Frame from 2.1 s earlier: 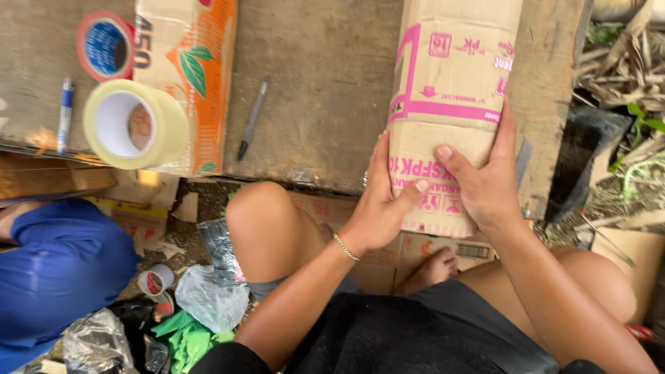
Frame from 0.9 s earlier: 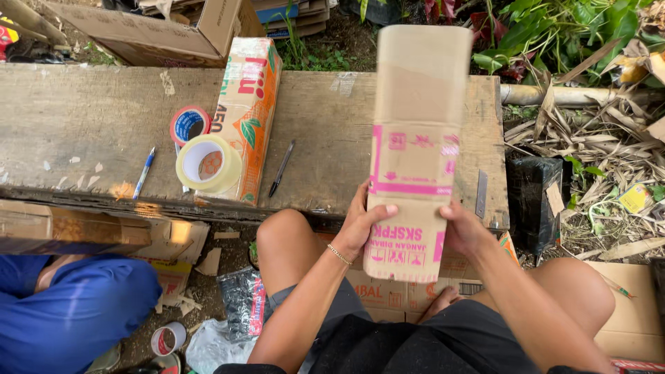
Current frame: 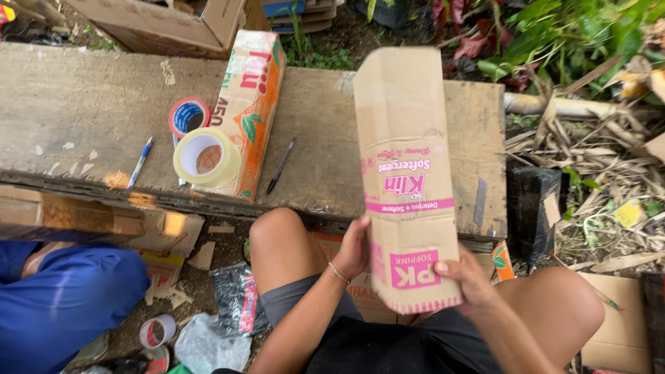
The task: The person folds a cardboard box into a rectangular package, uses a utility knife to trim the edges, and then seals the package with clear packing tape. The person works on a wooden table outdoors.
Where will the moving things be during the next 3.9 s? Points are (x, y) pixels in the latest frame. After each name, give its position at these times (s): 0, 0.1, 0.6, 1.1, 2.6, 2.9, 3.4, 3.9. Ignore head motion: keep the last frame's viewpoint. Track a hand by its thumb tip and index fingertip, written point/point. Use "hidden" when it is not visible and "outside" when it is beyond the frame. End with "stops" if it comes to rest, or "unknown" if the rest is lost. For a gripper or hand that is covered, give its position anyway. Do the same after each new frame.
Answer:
folded cardboard with pink print: (407, 182) (402, 166) (395, 147) (385, 149) (395, 153) (390, 158) (391, 163) (401, 157)
left hand: (365, 218)/(386, 209) (353, 211)/(357, 195) (381, 169)/(364, 98) (388, 187)/(374, 113) (376, 190)/(377, 120) (372, 193)/(374, 124) (376, 197)/(372, 127) (376, 175)/(380, 149)
right hand: (440, 264)/(427, 239) (441, 259)/(454, 208) (467, 177)/(446, 124) (436, 186)/(426, 109) (401, 193)/(402, 169) (396, 204)/(397, 150) (386, 197)/(390, 129) (402, 195)/(395, 143)

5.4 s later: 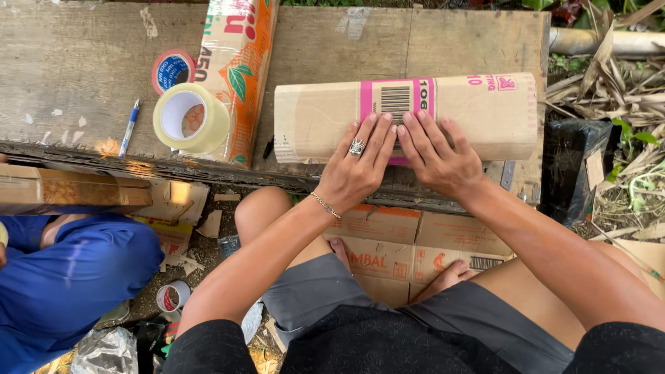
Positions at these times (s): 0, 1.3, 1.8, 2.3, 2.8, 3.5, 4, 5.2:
folded cardboard with pink print: (405, 119) (432, 100) (416, 121) (402, 136) (404, 123) stops
clear packing tape roll: (190, 118) (186, 118) (327, 13) (381, 53) (397, 5) outside outside outside
left hand: (383, 155)/(390, 125) (413, 112)/(388, 72) (400, 164)/(383, 98) (393, 183)/(373, 98) (396, 78)/(382, 45) (395, 18)/outside (399, 15)/outside (383, 1)/outside
right hand: (411, 147)/(404, 125) (206, 100)/(240, 111) outside (398, 36)/(404, 21) (425, 12)/outside (428, 8)/outside (400, 11)/outside (403, 1)/outside

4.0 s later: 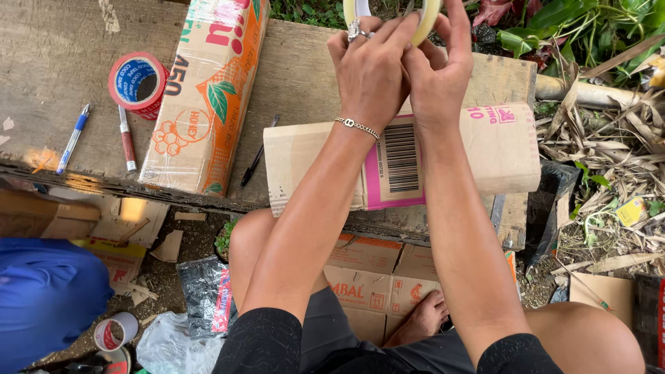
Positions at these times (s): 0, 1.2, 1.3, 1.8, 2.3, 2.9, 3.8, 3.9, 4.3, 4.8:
left hand: (406, 48)/(414, 11) (390, 32)/outside (389, 32)/outside (380, 35)/outside (384, 36)/outside (375, 35)/outside (372, 40)/outside stops
right hand: (407, 45)/outside (415, 37)/(444, 19) (419, 35)/(443, 19) (412, 35)/(447, 19) (414, 37)/(433, 23) (404, 35)/(436, 16) (402, 42)/(436, 22) (402, 41)/(434, 21) (401, 42)/(434, 27) (403, 41)/(436, 19)

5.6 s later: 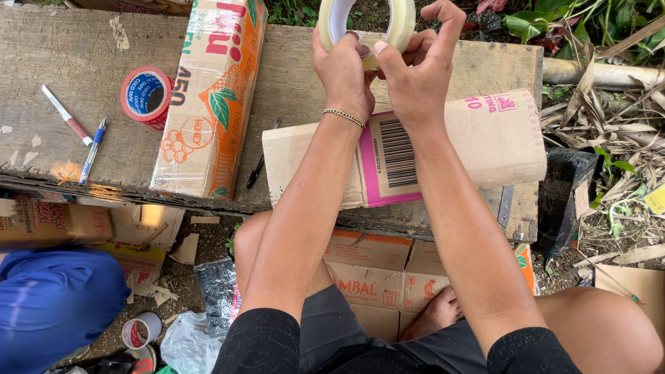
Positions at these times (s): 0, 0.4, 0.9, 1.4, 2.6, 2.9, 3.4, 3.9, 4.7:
clear packing tape roll: (367, 22) (366, 20) (366, 20) (363, 22) (369, 22) (368, 24) (369, 22) (366, 26) (393, 14)
left hand: (355, 41)/(337, 13) (356, 39)/(328, 8) (353, 36)/(327, 2) (353, 39)/(326, 4) (357, 38)/(327, 3) (357, 39)/(327, 7) (359, 38)/(330, 8) (356, 38)/(328, 9) (358, 23)/(392, 29)
right hand: (382, 46)/(422, 16) (387, 43)/(417, 18) (386, 45)/(417, 17) (387, 44)/(413, 20) (394, 45)/(424, 18) (394, 42)/(421, 19) (395, 39)/(420, 26) (392, 40)/(416, 20) (370, 47)/(387, 25)

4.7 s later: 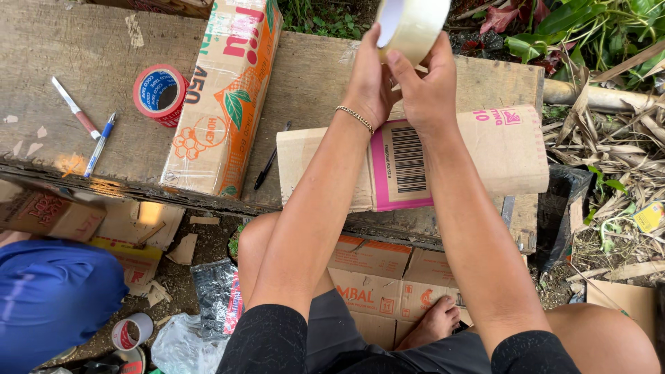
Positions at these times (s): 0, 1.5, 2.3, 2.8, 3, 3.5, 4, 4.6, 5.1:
clear packing tape roll: (412, 25) (395, 52) (386, 60) (389, 61) (388, 62) (392, 60) (432, 40) (413, 75) (420, 80)
left hand: (376, 31)/(407, 39) (369, 52)/(367, 46) (351, 51)/(354, 31) (363, 55)/(365, 46) (361, 52)/(361, 47) (357, 39)/(354, 36) (385, 23)/(383, 16) (410, 15)/outside (420, 23)/(407, 13)
right hand: (389, 54)/(405, 35) (395, 97)/(395, 59) (389, 97)/(397, 53) (388, 99)/(395, 56) (388, 100)/(393, 57) (374, 94)/(396, 50) (390, 66)/(433, 37) (469, 42)/(426, 47) (427, 96)/(427, 58)

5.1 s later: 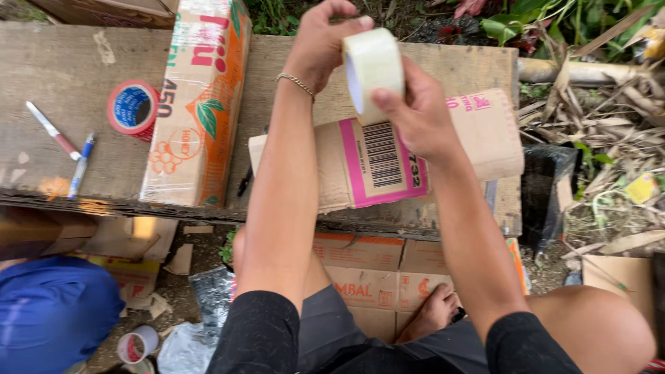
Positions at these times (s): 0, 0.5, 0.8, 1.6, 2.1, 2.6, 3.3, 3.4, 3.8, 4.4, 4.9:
clear packing tape roll: (373, 76) (375, 100) (390, 128) (404, 155) (399, 196) (397, 203) (402, 194) (402, 191) (397, 194) (402, 199) (404, 207)
left hand: (367, 18)/(355, 10) (384, 37)/(373, 21) (380, 44)/(363, 30) (378, 56)/(368, 49) (386, 82)/(375, 86) (384, 76)/(372, 84) (383, 84)/(368, 90) (382, 91)/(367, 96) (380, 107)/(368, 111) (397, 81)/(398, 99) (368, 85)/(366, 54)
right hand: (375, 92)/(374, 54) (375, 149)/(393, 121) (397, 164)/(396, 133) (414, 189)/(416, 160) (402, 219)/(405, 199) (392, 227)/(414, 198) (398, 212)/(424, 187) (399, 213)/(424, 188) (392, 217)/(420, 193) (392, 217)/(417, 195) (408, 224)/(393, 189)

